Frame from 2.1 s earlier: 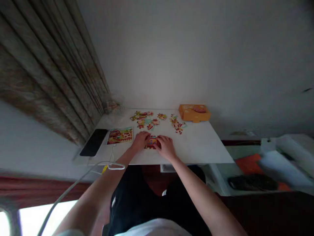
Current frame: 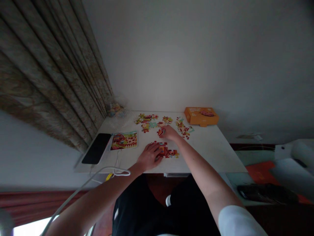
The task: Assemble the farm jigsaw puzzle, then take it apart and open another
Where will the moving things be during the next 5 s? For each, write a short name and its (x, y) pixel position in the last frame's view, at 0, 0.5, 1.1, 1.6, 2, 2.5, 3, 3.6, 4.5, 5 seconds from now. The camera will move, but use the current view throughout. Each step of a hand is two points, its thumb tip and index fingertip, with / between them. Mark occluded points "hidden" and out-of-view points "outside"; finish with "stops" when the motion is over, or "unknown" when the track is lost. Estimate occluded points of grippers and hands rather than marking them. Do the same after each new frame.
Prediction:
red barn window puzzle piece: (160, 132) (166, 134) (165, 135) (163, 140) stops
pale green and red corner puzzle piece: (190, 129) (190, 129) (190, 129) (190, 129) (190, 129) (190, 129) (191, 131) (190, 131) (155, 138) (155, 138)
left hand: (161, 157)/(163, 151) (161, 157)/(164, 151) (160, 157)/(164, 151) (161, 157)/(164, 150) (161, 157)/(164, 150) (160, 156)/(164, 150) (160, 156)/(163, 150) (161, 147)/(164, 143) (152, 136)/(152, 132) (152, 135)/(154, 135)
right hand: (159, 137)/(161, 132) (166, 138)/(168, 135) (165, 137)/(165, 134) (163, 139)/(160, 136) (162, 140)/(160, 139) (164, 148)/(159, 143) (190, 131)/(193, 129) (190, 130)/(191, 130) (169, 151)/(170, 146) (168, 153)/(169, 148)

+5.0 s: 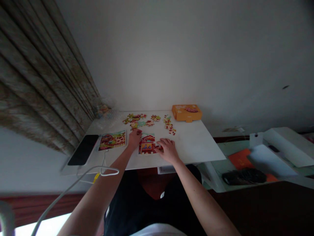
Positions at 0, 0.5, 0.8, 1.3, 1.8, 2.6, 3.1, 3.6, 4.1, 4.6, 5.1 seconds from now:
mint green puzzle piece: hidden hidden hidden (141, 124) (141, 123) (158, 125) (159, 126) (159, 126) (159, 126) (160, 127) (160, 136)
red roof puzzle piece: hidden hidden hidden hidden hidden hidden hidden hidden (143, 114) (146, 127) (153, 135)
left hand: (141, 134)/(142, 133) (148, 144)/(150, 138) (150, 148)/(150, 139) (151, 148)/(149, 139) (150, 147)/(149, 140) (149, 147)/(149, 139) (146, 133)/(147, 129) (146, 121)/(147, 118) (144, 118)/(144, 114) (150, 130)/(149, 127) (154, 138)/(155, 134)
right hand: (155, 149)/(156, 144) (155, 149)/(156, 144) (155, 149)/(156, 144) (163, 134)/(162, 134) (140, 124)/(139, 121) (158, 127)/(158, 124) (162, 127)/(162, 125) (161, 127)/(162, 126) (161, 126)/(163, 126) (163, 126)/(163, 125) (159, 137)/(159, 135)

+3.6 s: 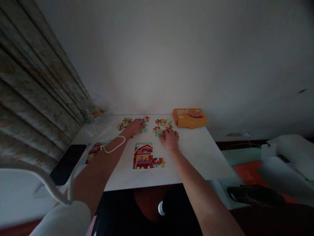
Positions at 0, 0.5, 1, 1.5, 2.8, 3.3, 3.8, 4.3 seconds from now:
mint green puzzle piece: (158, 132) (158, 132) (159, 135) (159, 146) stops
red roof puzzle piece: hidden (140, 119) (143, 134) (151, 144) stops
left hand: (144, 126)/(145, 123) (141, 124)/(142, 119) (148, 138)/(146, 135) (152, 149)/(153, 144) (149, 166)/(152, 157) (148, 164)/(151, 154) (149, 163)/(151, 156) (136, 135)/(135, 129)
right hand: (161, 134)/(162, 133) (161, 134)/(162, 133) (163, 134)/(163, 133) (158, 149)/(158, 145) (158, 146)/(157, 145) (162, 141)/(160, 142) (156, 154)/(155, 152) (155, 154)/(155, 150)

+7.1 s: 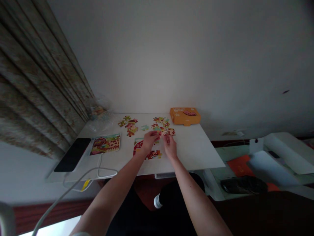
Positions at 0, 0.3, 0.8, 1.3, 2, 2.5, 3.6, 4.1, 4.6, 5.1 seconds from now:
red, white and yellow puzzle piece: (160, 133) (168, 136) (165, 137) (164, 153) stops
red and white striped puzzle piece: hidden hidden hidden hidden hidden (159, 120) (159, 120) (161, 125) (164, 132) (168, 140)
left hand: (160, 133)/(158, 132) (159, 145)/(161, 138) (152, 157)/(155, 151) (152, 159)/(158, 156) (158, 164)/(164, 157) (157, 160)/(161, 155) (154, 153)/(155, 148) (154, 153)/(156, 149) (154, 153)/(155, 149) (154, 153)/(156, 146)
right hand: (164, 136)/(163, 137) (168, 135)/(166, 137) (165, 137)/(166, 135) (163, 152)/(165, 151) (165, 154)/(168, 150) (163, 128)/(163, 127) (155, 124)/(158, 118) unknown

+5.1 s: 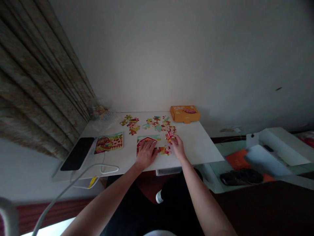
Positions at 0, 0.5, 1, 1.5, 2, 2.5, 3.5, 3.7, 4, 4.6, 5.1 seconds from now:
red and white striped puzzle piece: (169, 136) (166, 137) (161, 141) (159, 142) (159, 143) (158, 141) (157, 137) stops
yellow and pink puzzle piece: (136, 128) (136, 128) (136, 128) (136, 128) (136, 128) (136, 128) (137, 126) (137, 127) (142, 141) (142, 156) (142, 157)
left hand: (156, 149)/(158, 143) (156, 139)/(158, 133) (156, 154)/(154, 140) (155, 152)/(158, 146) (156, 151)/(157, 147) (154, 150)/(156, 147) (137, 130)/(136, 126) (138, 130)/(137, 126) (140, 144)/(141, 139) (139, 159)/(144, 155) (142, 161)/(145, 155)
right hand: (171, 137)/(170, 136) (167, 138)/(168, 134) (160, 142)/(159, 138) (160, 144)/(158, 141) (158, 145)/(156, 143) (157, 145)/(155, 144) (156, 146)/(158, 140) (156, 146)/(158, 140) (153, 150)/(153, 143) stops

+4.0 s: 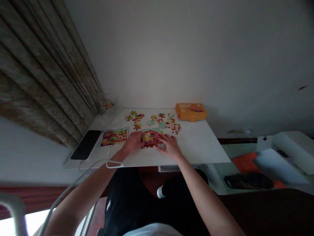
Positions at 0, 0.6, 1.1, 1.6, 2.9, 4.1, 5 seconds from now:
yellow and pink puzzle piece: (146, 137) (145, 151) stops
multicolored puzzle piece: hidden (133, 115) (133, 115) (133, 115) (134, 116) (173, 134) (167, 135)
left hand: (143, 140)/(145, 135) (142, 155)/(147, 151) (145, 156)/(148, 151) (144, 156)/(148, 151) (136, 116)/(133, 113) (145, 126)/(148, 125) (144, 117)/(145, 113)
right hand: (156, 147)/(156, 140) (157, 145)/(158, 138) (157, 145)/(158, 139) (158, 145)/(157, 140) (161, 140)/(162, 137) (172, 134)/(171, 133) (167, 135)/(166, 135)

